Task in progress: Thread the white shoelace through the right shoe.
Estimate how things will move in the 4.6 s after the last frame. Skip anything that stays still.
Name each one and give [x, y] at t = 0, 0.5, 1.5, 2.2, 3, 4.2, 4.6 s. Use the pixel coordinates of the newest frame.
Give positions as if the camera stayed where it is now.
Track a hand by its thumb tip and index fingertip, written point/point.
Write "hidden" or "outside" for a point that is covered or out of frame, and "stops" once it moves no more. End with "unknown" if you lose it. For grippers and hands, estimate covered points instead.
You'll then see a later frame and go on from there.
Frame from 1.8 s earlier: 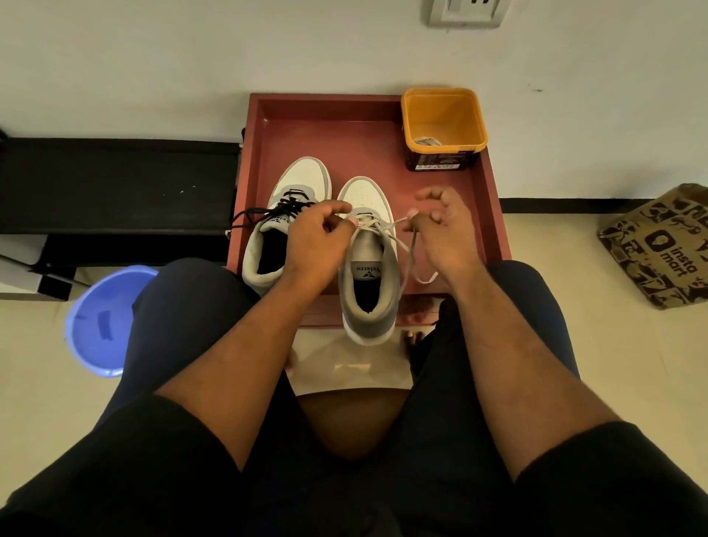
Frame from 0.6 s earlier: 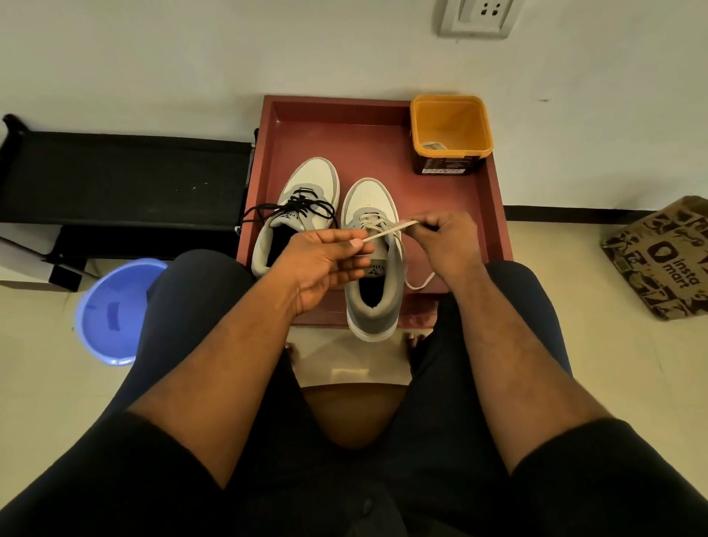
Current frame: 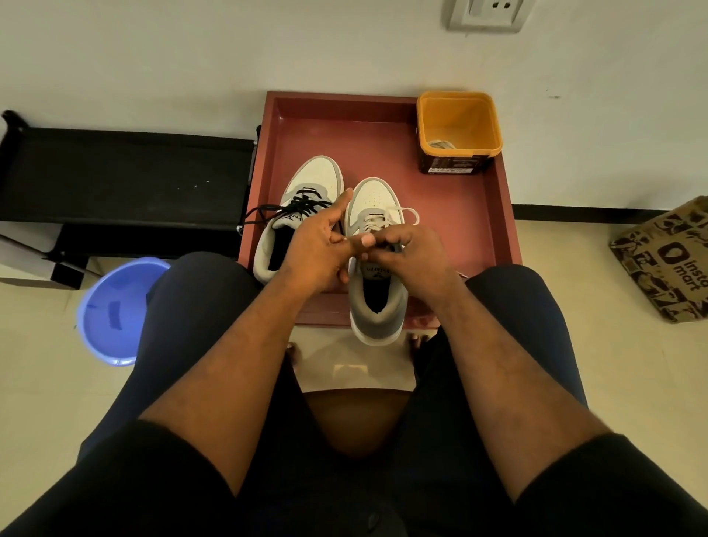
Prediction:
white shoelace: [382, 221] [377, 225] [375, 224] [374, 223] [365, 228] [373, 230] [374, 227]
left hand: [371, 233]/[348, 189] [356, 238]/[369, 237] [352, 241]/[366, 231] [352, 232]/[362, 237] [308, 205]/[288, 172] [373, 258]/[352, 214] [354, 246]/[352, 223]
right hand: [363, 251]/[356, 244] [381, 229]/[377, 231] [372, 229]/[366, 229] [368, 230]/[363, 229] [381, 242]/[404, 204] [407, 236]/[404, 219] [395, 242]/[384, 219]

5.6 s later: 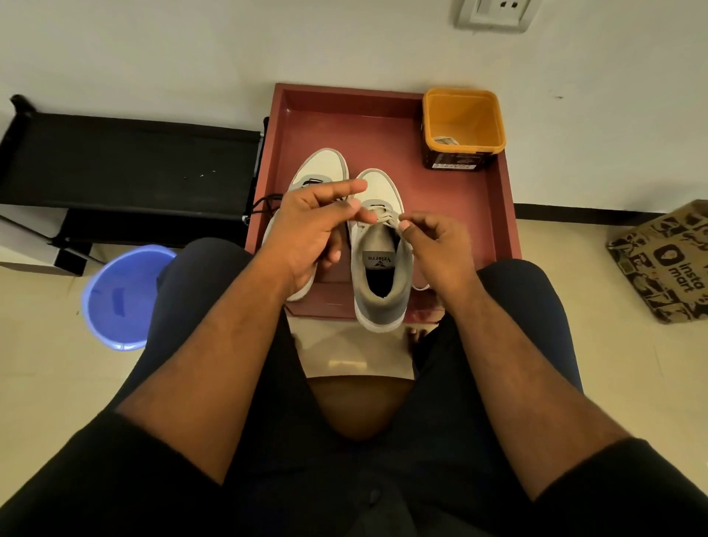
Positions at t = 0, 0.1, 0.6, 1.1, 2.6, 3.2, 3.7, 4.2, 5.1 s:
white shoelace: [382, 216] [371, 214] [368, 216] [379, 222] [381, 215] [385, 215] [394, 224] [397, 225] [380, 221]
left hand: [352, 204]/[364, 190] [357, 200]/[373, 188] [314, 188]/[323, 191] [377, 231]/[384, 215] [397, 226]/[400, 233] [393, 230]/[391, 223] [379, 230]/[373, 199] [358, 228]/[368, 190] [362, 237]/[351, 213]
right hand: [403, 223]/[398, 217] [397, 219]/[380, 221] [401, 228]/[399, 230] [399, 227]/[397, 223] [407, 236]/[398, 230] [405, 227]/[398, 230] [471, 192]/[471, 188] [458, 215]/[456, 221] [439, 253]/[437, 250]

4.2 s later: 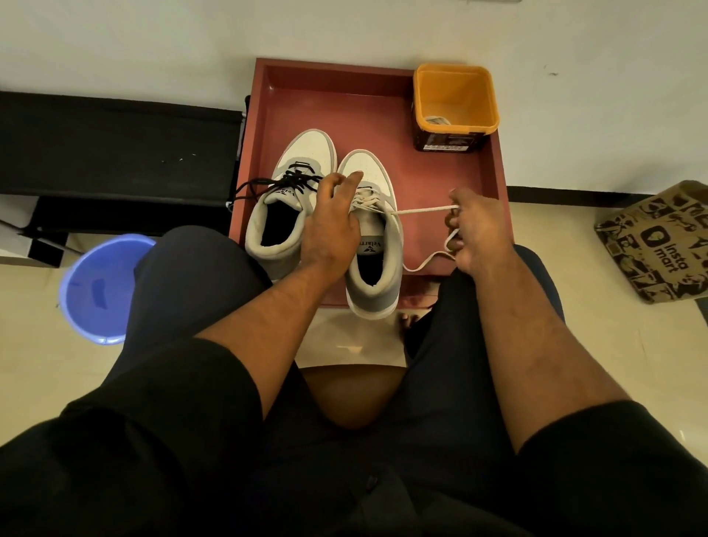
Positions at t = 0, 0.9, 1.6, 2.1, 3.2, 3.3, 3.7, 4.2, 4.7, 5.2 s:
white shoelace: [388, 209] [371, 206] [362, 202] [369, 204] [367, 201] [367, 204] [356, 207] [369, 203] stops
left hand: [347, 214]/[357, 173] [352, 223]/[340, 197] [343, 217]/[347, 218] [345, 218]/[355, 217] [349, 215]/[355, 213] [344, 211]/[351, 212] [217, 178]/[224, 166] [332, 208]/[339, 206] [367, 222]/[356, 207] [368, 221]/[360, 184]
right hand: [451, 198]/[449, 205] [431, 238]/[429, 234] [367, 204]/[363, 203] [369, 214]/[364, 217] [363, 215]/[358, 212] [363, 218]/[358, 209] [378, 223]/[405, 158] [386, 225]/[398, 203] [396, 221]/[395, 229] [373, 227]/[382, 185]

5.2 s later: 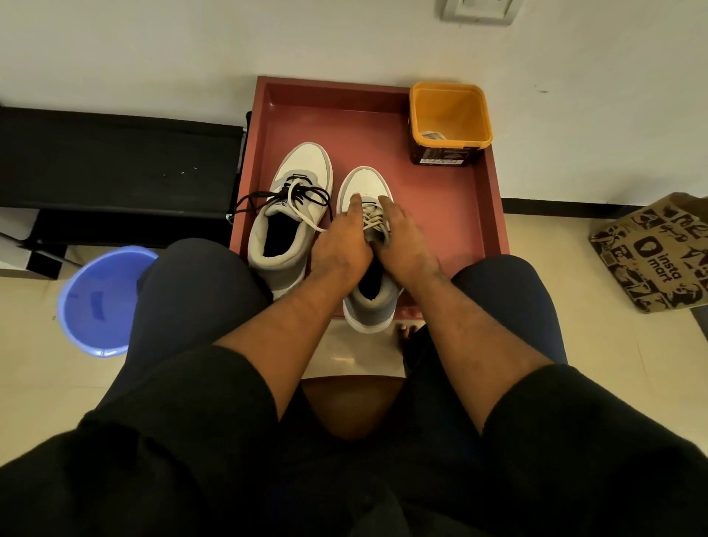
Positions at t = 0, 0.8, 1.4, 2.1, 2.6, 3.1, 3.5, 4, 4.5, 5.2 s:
white and grey sneaker with white lace: [370, 249] [367, 247] [365, 248] [368, 249] [374, 253] [368, 253] [369, 265] stops
white shoelace: [372, 217] [372, 217] [372, 217] [372, 217] [372, 217] [372, 217] [370, 221] [368, 226] [368, 237] [371, 228]
left hand: [366, 233]/[358, 197] [363, 232]/[350, 226] [353, 227]/[343, 194] [362, 216]/[368, 209] [373, 222]/[374, 213] [368, 221]/[356, 215] [357, 215]/[345, 234] [337, 261]/[341, 245] [319, 248]/[325, 250] [355, 209]/[360, 197]
right hand: [371, 238]/[380, 198] [377, 245]/[385, 204] [385, 246]/[379, 238] [389, 233]/[384, 225] [391, 232]/[385, 236] [382, 227]/[383, 238] [380, 229]/[393, 250] [401, 253]/[391, 251] [417, 250]/[409, 254] [413, 206]/[394, 175]

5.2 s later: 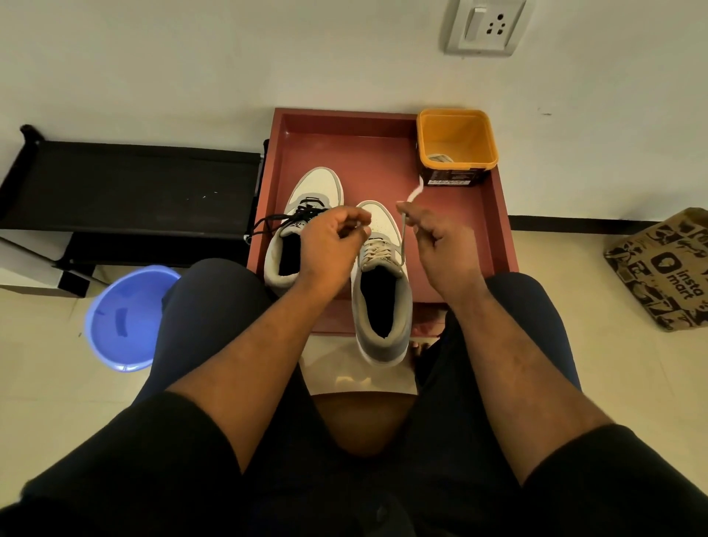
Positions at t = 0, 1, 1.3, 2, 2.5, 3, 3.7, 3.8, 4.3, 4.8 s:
white shoelace: [381, 248] [386, 241] [391, 242] [387, 242] [385, 239] [384, 231] stops
left hand: [365, 230]/[369, 218] [369, 211]/[384, 200] [399, 195]/[390, 180] [393, 155]/[395, 161] [395, 139]/[394, 140] [363, 122]/[364, 118] [400, 218]/[384, 187] [382, 212]/[377, 214] [291, 202]/[284, 186] [368, 243]/[367, 234]
right hand: [420, 226]/[401, 197] [408, 183]/[403, 176] [414, 185]/[404, 178] [420, 150]/[431, 122] [407, 147]/[406, 131] [386, 178]/[366, 165] [381, 212]/[373, 213] [382, 208]/[377, 205] [458, 239]/[454, 232] [400, 251]/[386, 239]

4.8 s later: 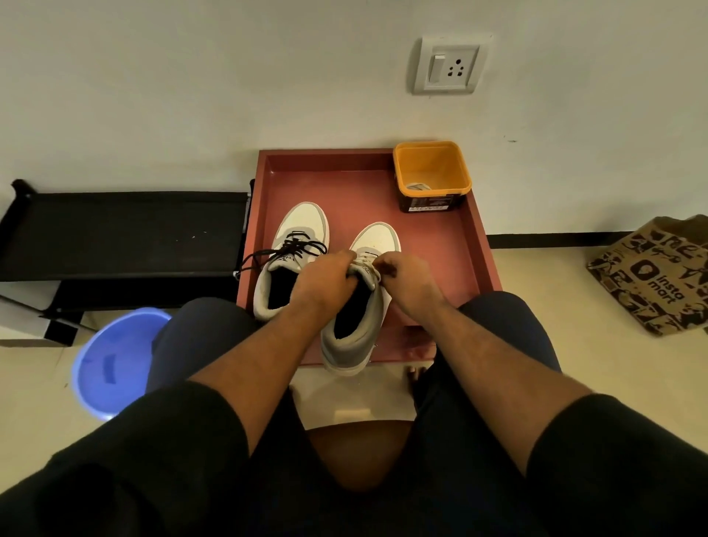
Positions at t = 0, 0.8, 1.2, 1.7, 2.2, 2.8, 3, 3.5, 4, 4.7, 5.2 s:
left hand: [354, 271]/[353, 262] [353, 277]/[354, 270] [356, 273]/[358, 266] [350, 275]/[346, 252] [359, 275]/[354, 272] [361, 274]/[354, 275] [362, 280]/[353, 274] [340, 286]/[344, 285] [322, 268]/[325, 274] [350, 249]/[360, 243] [354, 252]/[342, 238]
right hand: [385, 277]/[371, 266] [392, 286]/[384, 253] [400, 270]/[386, 267] [392, 274]/[389, 251] [376, 281]/[373, 268] [380, 279]/[374, 271] [376, 280]/[371, 265] [394, 272]/[387, 271] [408, 272]/[405, 280] [385, 241]/[384, 238] [386, 248]/[386, 238]

